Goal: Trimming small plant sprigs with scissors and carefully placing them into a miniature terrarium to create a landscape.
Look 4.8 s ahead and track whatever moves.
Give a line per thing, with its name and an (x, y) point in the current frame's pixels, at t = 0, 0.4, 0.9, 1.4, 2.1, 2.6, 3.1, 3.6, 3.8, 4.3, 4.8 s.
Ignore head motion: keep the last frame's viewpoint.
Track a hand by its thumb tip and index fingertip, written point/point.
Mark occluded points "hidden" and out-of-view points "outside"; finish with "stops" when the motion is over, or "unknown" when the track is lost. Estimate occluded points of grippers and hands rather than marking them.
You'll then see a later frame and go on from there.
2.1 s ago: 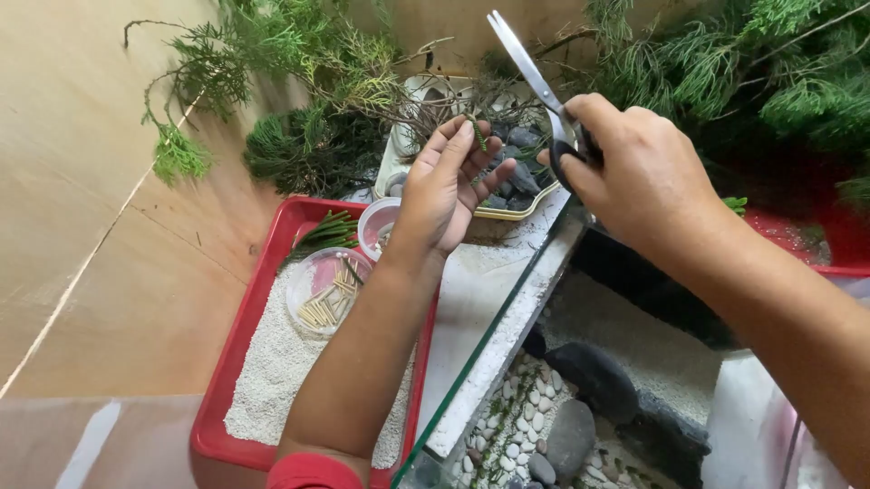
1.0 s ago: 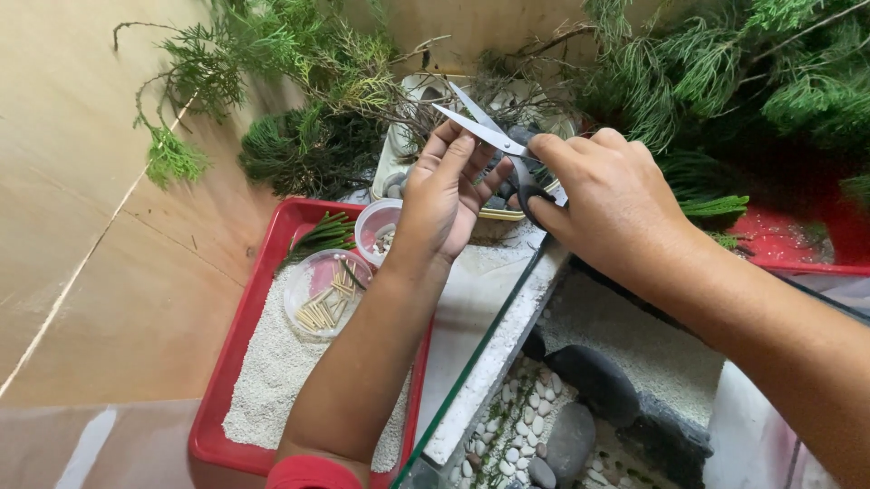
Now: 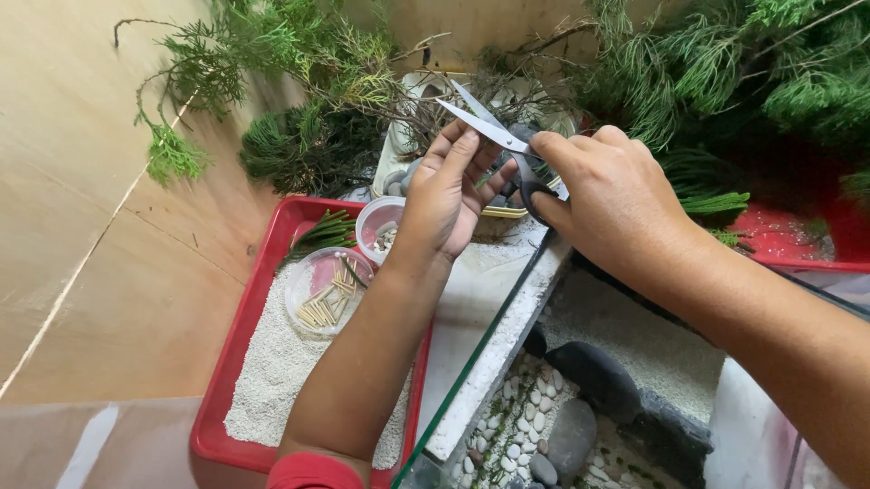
black-handled scissors: (525, 148) (525, 149) (527, 150) (545, 127) (522, 149) (525, 149) (526, 150) (535, 138) (565, 96) (537, 136) (526, 149)
right hand: (542, 195)/(537, 151) (542, 198)/(539, 155) (548, 189)/(548, 163) (551, 180)/(560, 139) (537, 199)/(546, 162) (539, 200)/(544, 161) (543, 199)/(546, 165) (554, 180)/(559, 152) (556, 149)/(583, 115) (548, 185)/(551, 140) (542, 201)/(541, 154)

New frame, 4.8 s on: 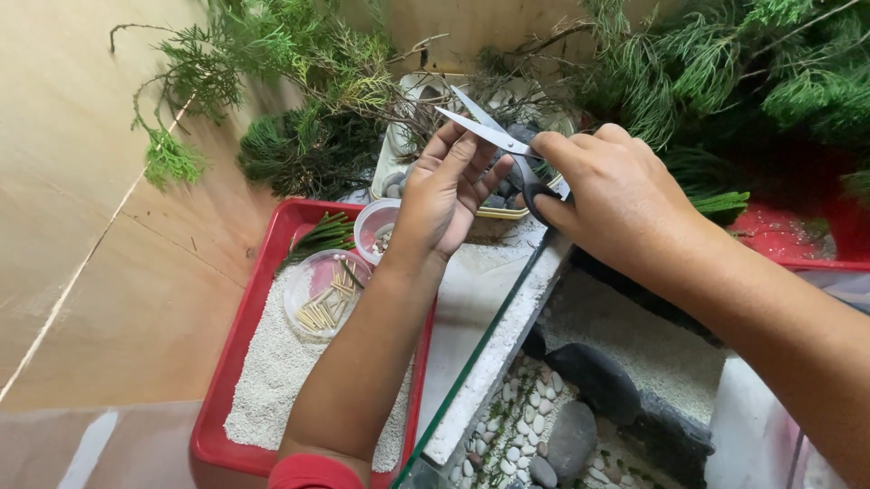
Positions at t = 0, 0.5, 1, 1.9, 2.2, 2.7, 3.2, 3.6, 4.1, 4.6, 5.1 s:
black-handled scissors: (523, 151) (524, 151) (523, 152) (525, 153) (532, 143) (548, 125) (532, 143) (525, 152) stops
right hand: (540, 202)/(539, 155) (538, 201)/(540, 156) (543, 199)/(543, 162) (547, 199)/(545, 166) (550, 186)/(553, 156) (559, 172)/(561, 134) (534, 195)/(547, 150) (538, 202)/(545, 162) (538, 200)/(541, 155) stops

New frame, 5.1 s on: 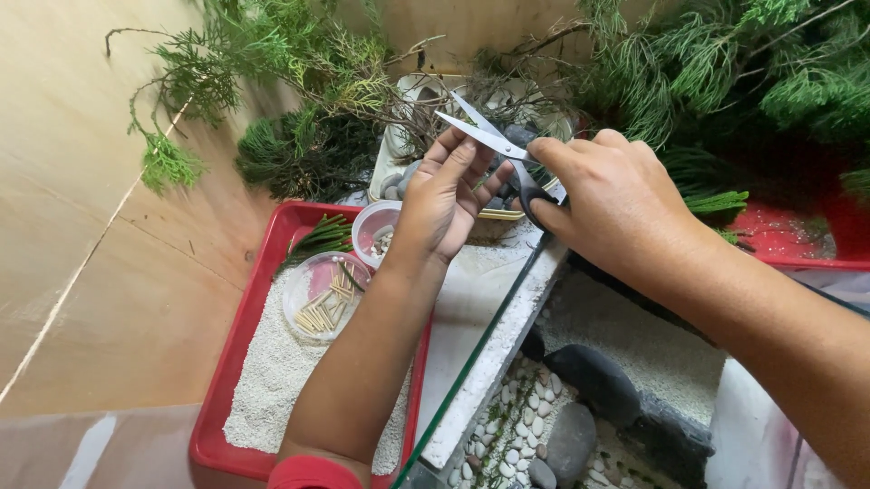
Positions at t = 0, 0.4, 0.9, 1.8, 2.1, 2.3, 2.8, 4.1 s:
black-handled scissors: (522, 155) (522, 155) (522, 155) (533, 137) (553, 116) (545, 126) (523, 154) (522, 155)
right hand: (535, 203)/(535, 156) (535, 202)/(534, 155) (537, 202)/(535, 159) (551, 180)/(555, 151) (557, 167)/(565, 124) (556, 176)/(559, 138) (539, 203)/(536, 156) (540, 204)/(536, 158)

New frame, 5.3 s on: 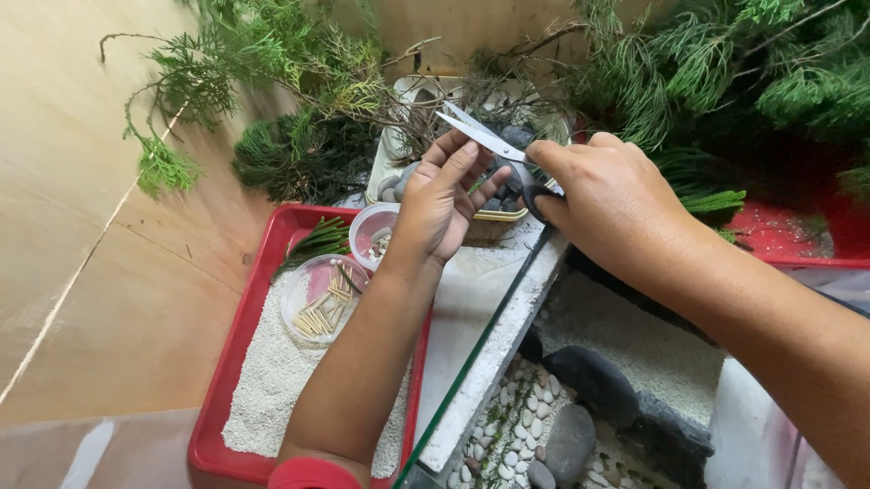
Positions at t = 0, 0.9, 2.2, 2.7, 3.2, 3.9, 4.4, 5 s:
black-handled scissors: (521, 158) (568, 90) (563, 111) (506, 151) (511, 147) (511, 150) (513, 150) (539, 105)
small green plant sprig: (480, 147) (481, 143) (475, 149) (459, 147) (467, 143) (465, 140) (467, 140) (472, 132)
right hand: (542, 201)/(543, 171) (575, 141)/(579, 99) (568, 153)/(576, 121) (522, 207)/(520, 144) (527, 204)/(525, 140) (531, 205)/(525, 144) (533, 201)/(527, 148) (539, 166)/(550, 111)

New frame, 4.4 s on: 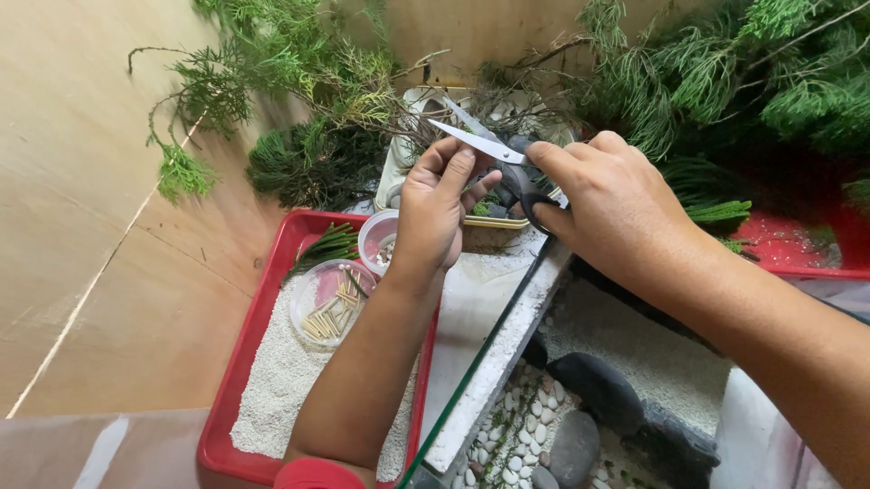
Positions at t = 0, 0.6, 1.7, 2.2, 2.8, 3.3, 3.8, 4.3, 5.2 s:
black-handled scissors: (519, 159) (545, 116) (518, 161) stops
right hand: (539, 209)/(533, 158) (544, 174)/(556, 121) (534, 213)/(529, 154) (539, 212)/(530, 155) (548, 204)/(537, 163) (530, 214)/(531, 157) (535, 213)/(532, 157) stops

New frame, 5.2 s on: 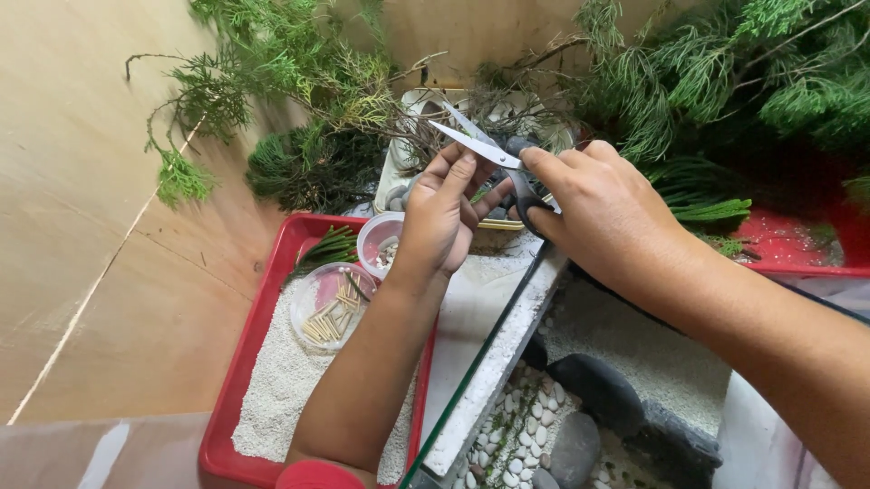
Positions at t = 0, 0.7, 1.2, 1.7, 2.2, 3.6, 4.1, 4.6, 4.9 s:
black-handled scissors: (517, 164) (519, 163) (576, 97) (517, 160) (516, 163) (552, 112) (517, 164) stops
right hand: (535, 212)/(527, 159) (539, 207)/(528, 157) (576, 146)/(588, 107) (536, 210)/(528, 154) (535, 212)/(526, 155) (550, 161)/(560, 112) (538, 214)/(526, 157) stops

